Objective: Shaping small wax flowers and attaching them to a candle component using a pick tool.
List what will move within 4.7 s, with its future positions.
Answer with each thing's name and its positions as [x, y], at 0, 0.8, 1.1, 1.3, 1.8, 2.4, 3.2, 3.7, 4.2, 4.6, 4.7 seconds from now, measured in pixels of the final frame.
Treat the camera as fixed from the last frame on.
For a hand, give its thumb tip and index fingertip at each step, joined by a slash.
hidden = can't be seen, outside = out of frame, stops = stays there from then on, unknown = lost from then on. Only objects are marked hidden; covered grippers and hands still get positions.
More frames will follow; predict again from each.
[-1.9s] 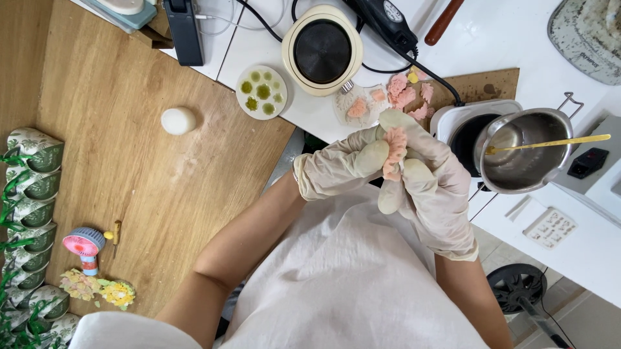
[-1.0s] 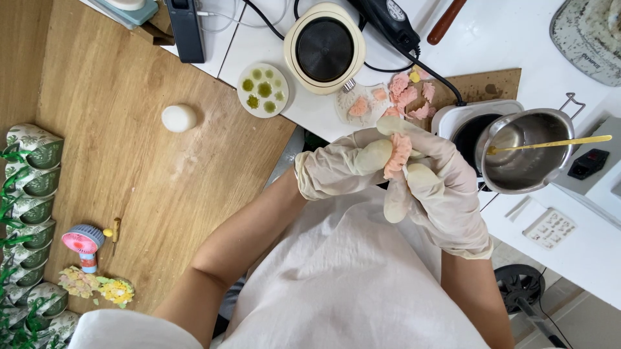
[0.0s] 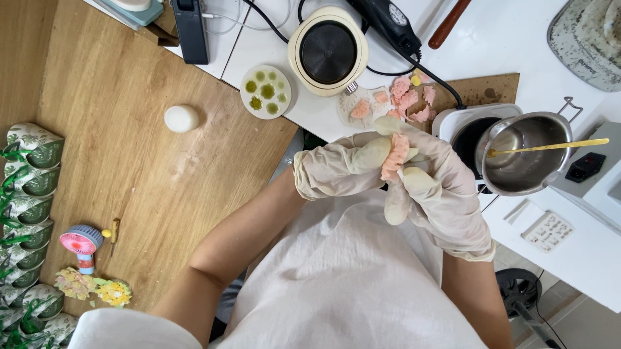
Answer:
large pink wax flower: [395, 157] [389, 163] [387, 171] [386, 168] [379, 163] [379, 163] [382, 165] [380, 165] [382, 155] [388, 157] [391, 157]
yellow-handled pick tool: [401, 177] [400, 199] [394, 209] [393, 209] [383, 182] [390, 176] [393, 196] [394, 204] [389, 176] hidden hidden
left hand: [384, 147]/[405, 152] [369, 147]/[394, 141] [372, 151]/[400, 151] [371, 152]/[397, 153] [365, 146]/[394, 156] [372, 153]/[409, 105] [371, 150]/[366, 179] [370, 150]/[390, 159] [372, 142]/[393, 151] [373, 134]/[404, 151] [383, 153]/[399, 154]
right hand: [409, 173]/[396, 133] [408, 189]/[398, 146] [404, 194]/[396, 152] [400, 194]/[395, 154] [391, 183]/[381, 151] [394, 174]/[390, 144] [401, 178]/[387, 151] [395, 182]/[380, 142] [395, 164]/[384, 138] [402, 169]/[393, 142] [403, 168]/[398, 142]

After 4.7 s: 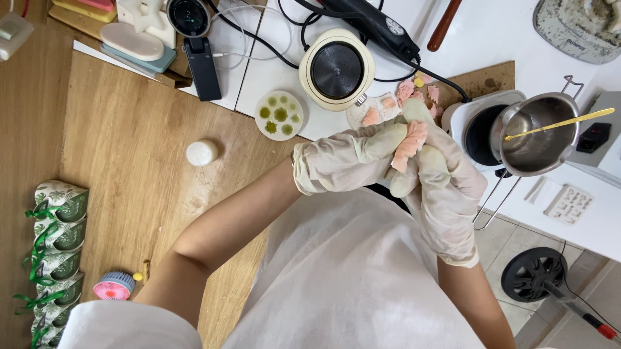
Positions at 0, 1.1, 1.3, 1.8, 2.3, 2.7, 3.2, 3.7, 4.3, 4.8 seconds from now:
large pink wax flower: [409, 145] [405, 139] [405, 145] [405, 151] [403, 156] [404, 151] [416, 148] [409, 144] [403, 158] [409, 157]
yellow-handled pick tool: hidden [432, 137] [422, 174] [423, 181] [425, 186] [427, 183] [422, 172] [425, 177] [433, 186] [431, 181]
left hand: [401, 143]/[416, 144] [378, 135]/[414, 128] [388, 134]/[419, 129] [400, 149]/[421, 147] [394, 139]/[417, 147] [391, 139]/[419, 148] [408, 138]/[430, 144] [388, 131]/[424, 128] [396, 139]/[420, 154] [396, 140]/[422, 160]
right hand: [424, 152]/[414, 130] [439, 148]/[429, 116] [432, 148]/[416, 119] [430, 157]/[411, 134] [433, 160]/[407, 131] [426, 152]/[406, 133] [436, 154]/[422, 127] [442, 149]/[421, 118] [439, 157]/[409, 134] [441, 152]/[412, 137]

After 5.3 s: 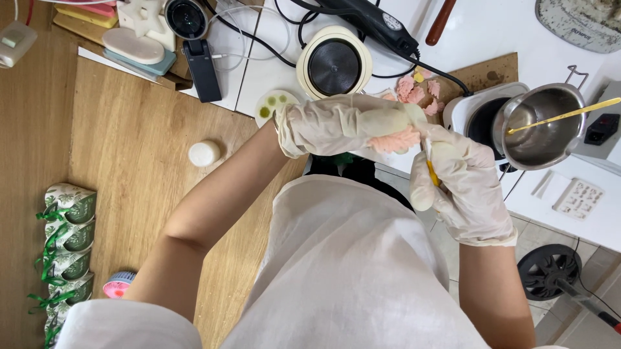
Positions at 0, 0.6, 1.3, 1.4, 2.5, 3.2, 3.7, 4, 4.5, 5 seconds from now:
large pink wax flower: [397, 141] [404, 115] [416, 125] [419, 124] [446, 124] [428, 116] [422, 130] [425, 120] [438, 118] [433, 119]
yellow-handled pick tool: [433, 174] [439, 170] [441, 171] [444, 170] [445, 163] [444, 171] [443, 185] [440, 180] [438, 173] [440, 175]
left hand: [398, 129]/[421, 123] [401, 128]/[403, 107] [419, 100]/[418, 99] [420, 102]/[419, 98] [445, 110]/[450, 111] [432, 124]/[437, 111] [414, 134]/[432, 121] [425, 142]/[440, 121] [438, 135]/[452, 112] [433, 134]/[448, 108]
right hand: [441, 150]/[412, 130] [437, 137]/[415, 125] [438, 134]/[417, 119] [443, 134]/[423, 119] [469, 137]/[436, 105] [456, 145]/[440, 132] [446, 160]/[434, 148] [443, 149]/[430, 140] [460, 149]/[436, 135] [463, 142]/[441, 124]

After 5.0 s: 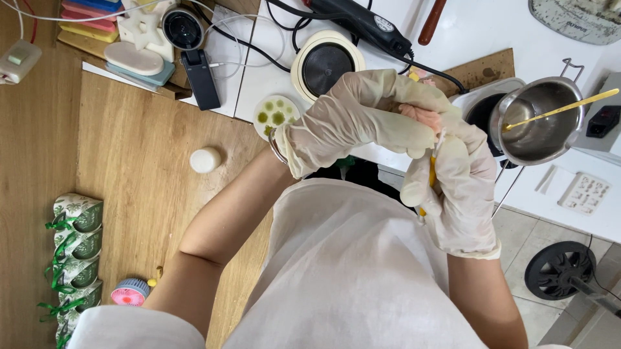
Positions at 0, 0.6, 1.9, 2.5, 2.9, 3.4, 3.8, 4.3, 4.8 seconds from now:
large pink wax flower: [422, 117] [413, 129] [395, 109] [385, 121] [390, 124] [396, 131] [401, 116] [396, 113] [391, 114]
yellow-handled pick tool: [432, 173] [438, 184] [410, 153] [416, 164] [425, 168] [425, 170] [417, 159] [406, 155] [412, 150]
left hand: [421, 132]/[436, 105] [402, 125]/[407, 115] [401, 121]/[415, 98] [386, 125]/[388, 109] [385, 125]/[393, 105] [394, 138]/[408, 115] [400, 122]/[406, 103] [394, 118]/[399, 91] [391, 123]/[397, 91]
right hand: [452, 139]/[431, 122] [451, 159]/[431, 149] [425, 122]/[410, 122] [416, 133]/[401, 126] [418, 141]/[401, 129] [417, 142]/[403, 127] [419, 130]/[403, 123] [414, 125]/[399, 119] [417, 117]/[401, 120]

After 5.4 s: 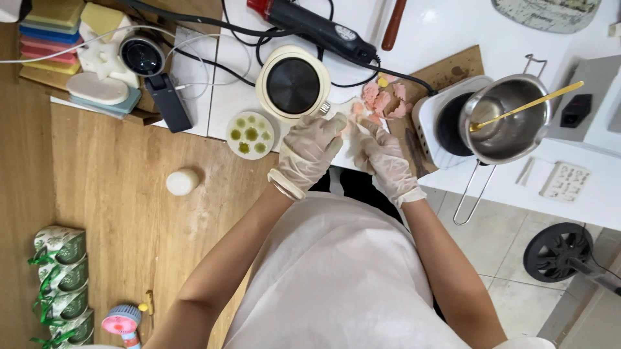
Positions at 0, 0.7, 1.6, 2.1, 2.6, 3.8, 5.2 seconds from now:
large pink wax flower: [347, 128] [366, 131] stops
yellow-handled pick tool: [387, 153] [390, 140] [391, 137] [385, 142] [396, 150] [381, 125] [393, 151]
small pink wax flower: hidden hidden [325, 119] [325, 119] hidden [352, 116] [370, 125]
left hand: [341, 139]/[344, 119] [363, 102]/[368, 81] [333, 143]/[331, 136] [334, 142]/[329, 137] [365, 122]/[356, 116] [355, 128]/[358, 120] [353, 129]/[364, 138]
right hand: [365, 142]/[358, 123] [382, 134]/[384, 139] [387, 145]/[396, 144] [379, 149]/[390, 145] [389, 152]/[397, 143] [361, 128]/[362, 130] [393, 150]/[386, 123]

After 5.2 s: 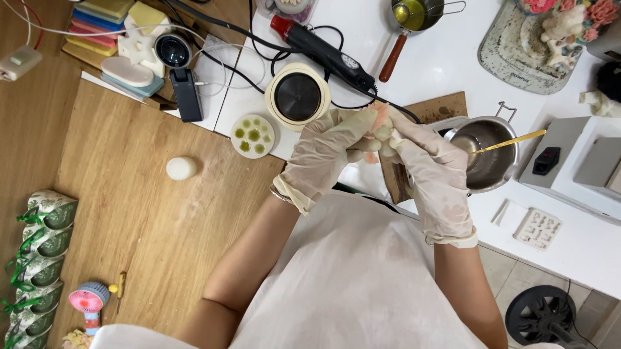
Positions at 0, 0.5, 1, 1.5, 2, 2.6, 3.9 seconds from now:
small pink wax flower: [380, 117] [378, 124] [376, 132] [384, 129] [380, 122] [379, 136] [378, 130]
left hand: [367, 113]/[375, 125] [362, 120]/[369, 126] [367, 125]/[362, 140] [370, 128]/[367, 141] [367, 126]/[370, 130] [367, 140]/[366, 136] [366, 137]/[366, 135]
right hand: [398, 140]/[394, 117] [395, 141]/[391, 120] [393, 141]/[386, 129] [389, 142]/[388, 132] [397, 136]/[398, 108] [392, 149]/[388, 137] [395, 143]/[391, 133]

